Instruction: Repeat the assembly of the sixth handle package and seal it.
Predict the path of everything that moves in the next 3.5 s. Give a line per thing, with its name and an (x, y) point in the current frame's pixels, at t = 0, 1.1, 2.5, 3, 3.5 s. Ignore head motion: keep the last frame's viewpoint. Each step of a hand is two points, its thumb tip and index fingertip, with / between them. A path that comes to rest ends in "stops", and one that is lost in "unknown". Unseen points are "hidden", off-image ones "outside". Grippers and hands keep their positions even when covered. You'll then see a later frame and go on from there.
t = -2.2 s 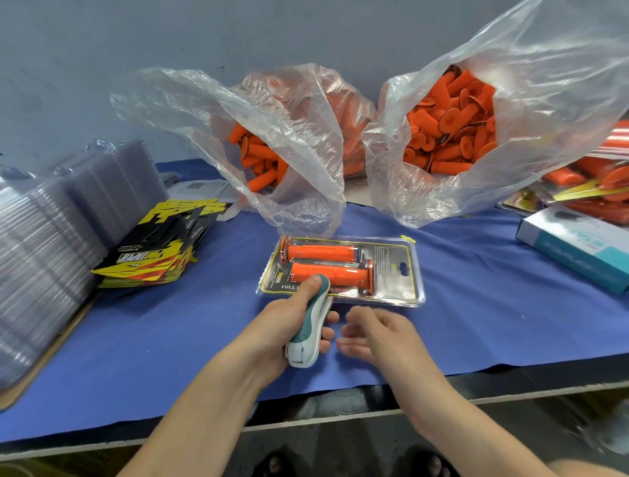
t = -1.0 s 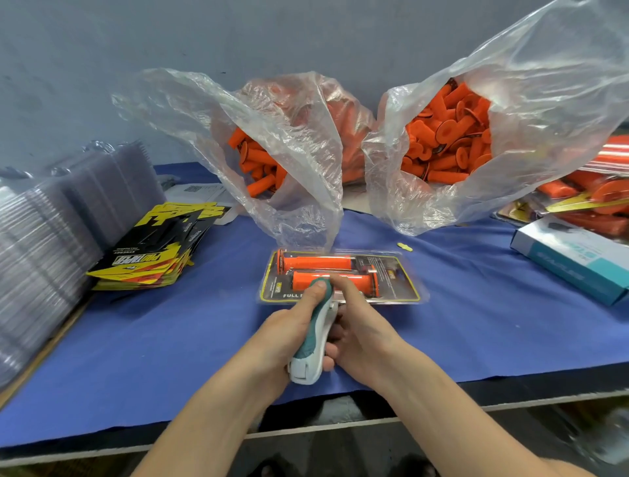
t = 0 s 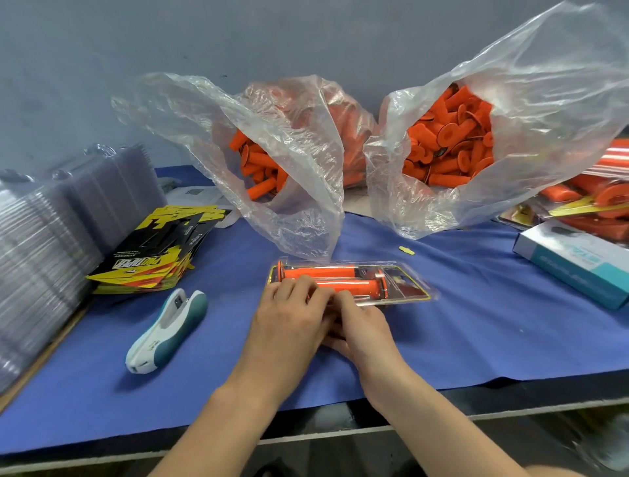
package of two orange grips: (349, 282) (382, 283) outside outside outside
left hand: (327, 316)/(326, 301) (319, 275)/(347, 281) (579, 184)/(583, 197) unknown
right hand: (331, 297)/(314, 301) (410, 281)/(387, 286) outside outside outside

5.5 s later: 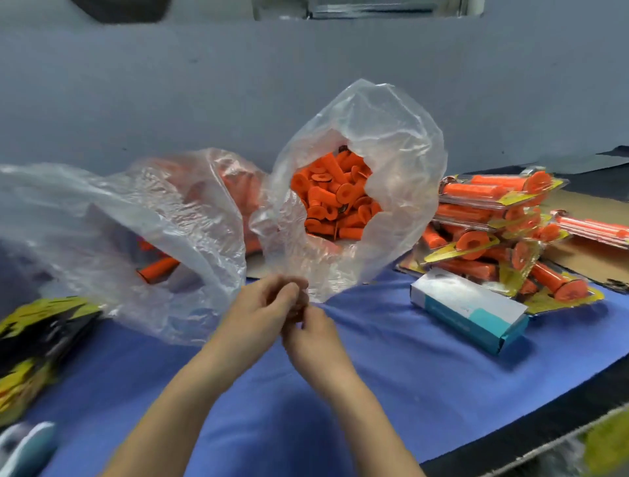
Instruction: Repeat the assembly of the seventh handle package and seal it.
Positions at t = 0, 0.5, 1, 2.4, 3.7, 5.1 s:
right hand: (288, 325)/(270, 323) (158, 381)/(151, 376) (149, 390)/(140, 388) outside outside outside

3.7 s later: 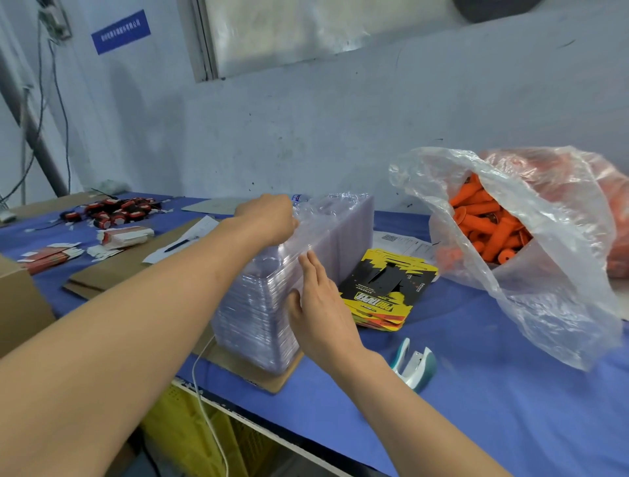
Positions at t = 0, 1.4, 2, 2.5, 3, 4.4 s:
clear plastic clamshell: (300, 224) (375, 198) outside outside outside outside
left hand: (292, 215)/(282, 220) (380, 263)/(354, 215) (553, 285)/(580, 248) (625, 372)/outside (576, 362)/(579, 363) (397, 298)/(385, 297)
right hand: (293, 289)/(303, 249) (441, 194)/(407, 193) outside outside outside outside/(601, 363)

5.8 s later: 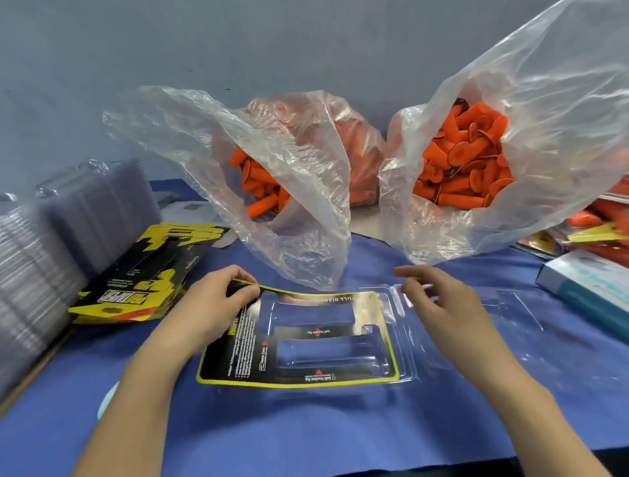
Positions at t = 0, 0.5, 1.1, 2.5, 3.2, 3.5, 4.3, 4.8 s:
black and yellow insert card: (303, 334) (312, 333) (319, 334) stops
left hand: (256, 286)/(254, 289) (269, 285)/(267, 284) (258, 290)/(253, 279) (262, 311)/(258, 291) (301, 353)/(293, 297) (282, 319)/(287, 295) (291, 364)/(280, 301) (294, 338)/(297, 309)
right hand: (406, 281)/(392, 277) (388, 304)/(377, 299) (391, 305)/(381, 301) (322, 331)/(326, 297) (347, 318)/(333, 295) (344, 315)/(333, 297) (329, 363)/(332, 300) (330, 332)/(322, 316)

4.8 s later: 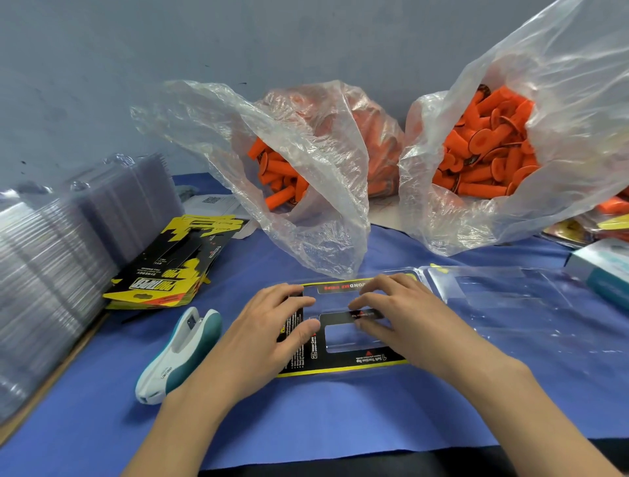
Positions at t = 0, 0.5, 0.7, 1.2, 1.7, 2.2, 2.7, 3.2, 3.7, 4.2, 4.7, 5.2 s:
orange handle grip: hidden hidden hidden hidden hidden hidden hidden (452, 152) (482, 131) (392, 229) (341, 242) (344, 251)
left hand: (317, 323)/(318, 296) (330, 317)/(332, 303) (331, 317)/(334, 303) (355, 226)/(363, 216) (497, 178)/(501, 177) (453, 163)/(446, 143) (444, 157)/(441, 150) (438, 146)/(440, 140) (469, 134)/(480, 135) (340, 205)/(357, 218) (293, 240)/(300, 243) (305, 220)/(306, 223)
right hand: (351, 318)/(342, 303) (349, 315)/(343, 303) (351, 313)/(344, 304) (391, 248)/(377, 243) (509, 192)/(496, 180) (511, 190)/(500, 180) (516, 199)/(511, 190) (507, 199)/(497, 190) (537, 187)/(517, 185) (430, 223)/(422, 217) (368, 239)/(369, 227) (367, 268)/(368, 239)

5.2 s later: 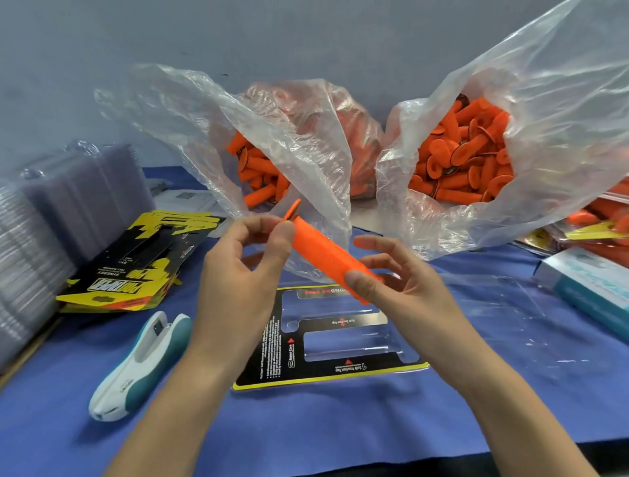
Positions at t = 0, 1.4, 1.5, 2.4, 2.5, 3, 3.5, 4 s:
orange handle grip: (327, 256) (359, 302) (359, 302) (369, 332) (370, 335) (374, 338) (377, 342) (377, 343)
left hand: (288, 222)/(288, 225) (345, 317)/(360, 295) (349, 319)/(364, 296) (364, 346)/(370, 322) (368, 351)/(373, 326) (371, 351)/(376, 324) (370, 350)/(374, 331) (384, 371)/(384, 328)
right hand: (351, 274)/(352, 243) (392, 289)/(385, 281) (393, 290)/(383, 282) (410, 290)/(392, 280) (408, 291)/(390, 283) (399, 292)/(381, 288) (403, 288)/(380, 278) (402, 296)/(385, 289)

